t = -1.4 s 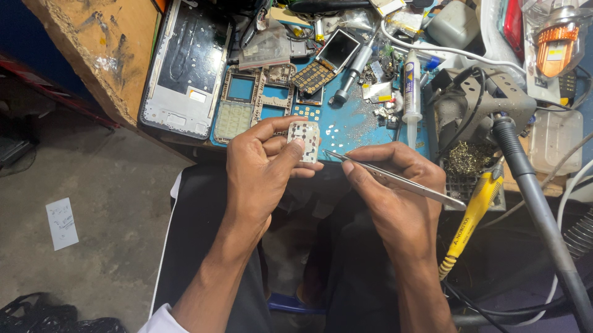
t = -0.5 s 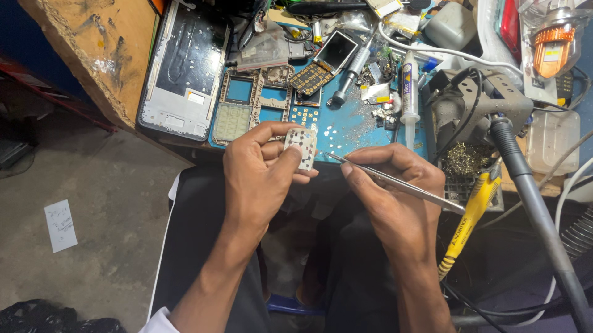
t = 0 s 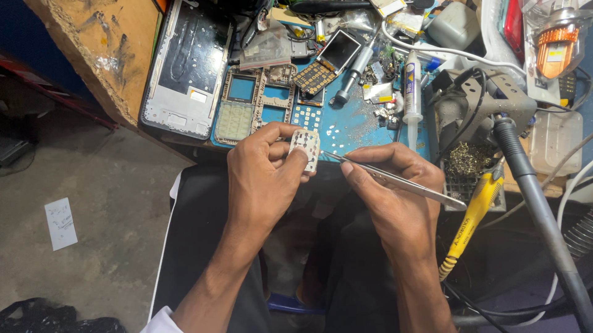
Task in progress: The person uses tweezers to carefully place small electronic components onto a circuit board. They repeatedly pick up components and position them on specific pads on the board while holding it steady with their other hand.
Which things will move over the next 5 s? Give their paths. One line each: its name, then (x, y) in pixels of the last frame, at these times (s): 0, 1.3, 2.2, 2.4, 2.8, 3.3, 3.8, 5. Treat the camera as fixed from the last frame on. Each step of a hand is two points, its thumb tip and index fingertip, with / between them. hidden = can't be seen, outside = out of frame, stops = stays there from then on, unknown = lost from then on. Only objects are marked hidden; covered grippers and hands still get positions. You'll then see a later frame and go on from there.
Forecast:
white keypad dome sheet: (305, 150) (305, 148) (319, 154) (321, 156) (323, 157) (320, 157) (318, 153) (318, 149)
left hand: (302, 146)/(305, 133) (301, 146)/(304, 132) (315, 151)/(322, 135) (316, 153)/(324, 137) (320, 156)/(328, 138) (316, 156)/(322, 135) (315, 150)/(316, 130) (315, 149)/(313, 126)

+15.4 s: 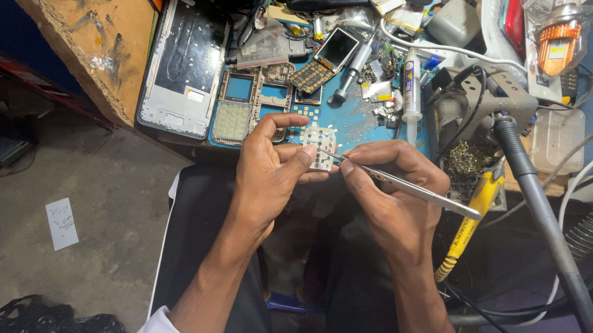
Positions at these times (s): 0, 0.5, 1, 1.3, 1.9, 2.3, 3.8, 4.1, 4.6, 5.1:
white keypad dome sheet: (320, 149) (319, 150) (332, 155) (331, 157) (329, 155) (331, 157) (332, 157) (334, 158) (299, 130) (299, 132)
metal tweezers: (401, 183) (414, 180) (402, 177) (403, 177) (400, 176) (402, 179) (404, 178) (406, 178) (423, 176) (412, 175)
left hand: (313, 146)/(307, 121) (314, 147)/(307, 121) (327, 153)/(320, 119) (328, 158)/(321, 119) (328, 156)/(322, 129) (327, 158)/(330, 136) (328, 159)/(331, 141) (331, 154)/(335, 145) (296, 129)/(300, 120) (297, 130)/(299, 118)
right hand: (347, 166)/(354, 156) (360, 156)/(371, 150) (353, 151)/(355, 141) (349, 154)/(353, 143) (349, 153)/(348, 144) (348, 156)/(349, 152) (349, 156)/(349, 152) (351, 154)/(350, 151) (372, 148)/(379, 137) (364, 156)/(372, 141)

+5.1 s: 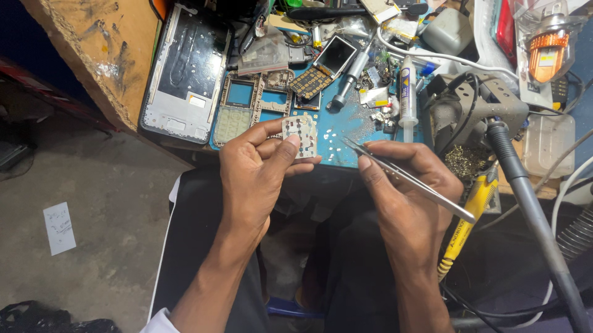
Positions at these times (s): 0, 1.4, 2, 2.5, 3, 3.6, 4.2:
white keypad dome sheet: (300, 137) (301, 142) (300, 142) (302, 143) (301, 143) (307, 146) (312, 149)
metal tweezers: (409, 179) (395, 185) (392, 186) (393, 185) (391, 186) (390, 184) (382, 187)
left hand: (299, 135)/(300, 123) (298, 140)/(298, 124) (299, 140)/(300, 126) (300, 141)/(301, 127) (299, 140)/(301, 127) (304, 145)/(303, 130) (309, 149)/(307, 135)
right hand: (362, 160)/(370, 146) (353, 171)/(359, 157) (353, 169)/(357, 159) (351, 168)/(358, 156) (352, 166)/(357, 156) (349, 167)/(355, 155) (347, 166)/(351, 157)

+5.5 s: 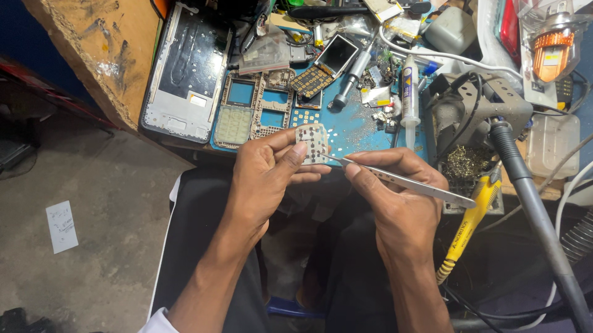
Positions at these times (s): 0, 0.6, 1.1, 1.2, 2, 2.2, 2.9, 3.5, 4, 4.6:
left hand: (306, 140)/(319, 134) (310, 144)/(317, 133) stops

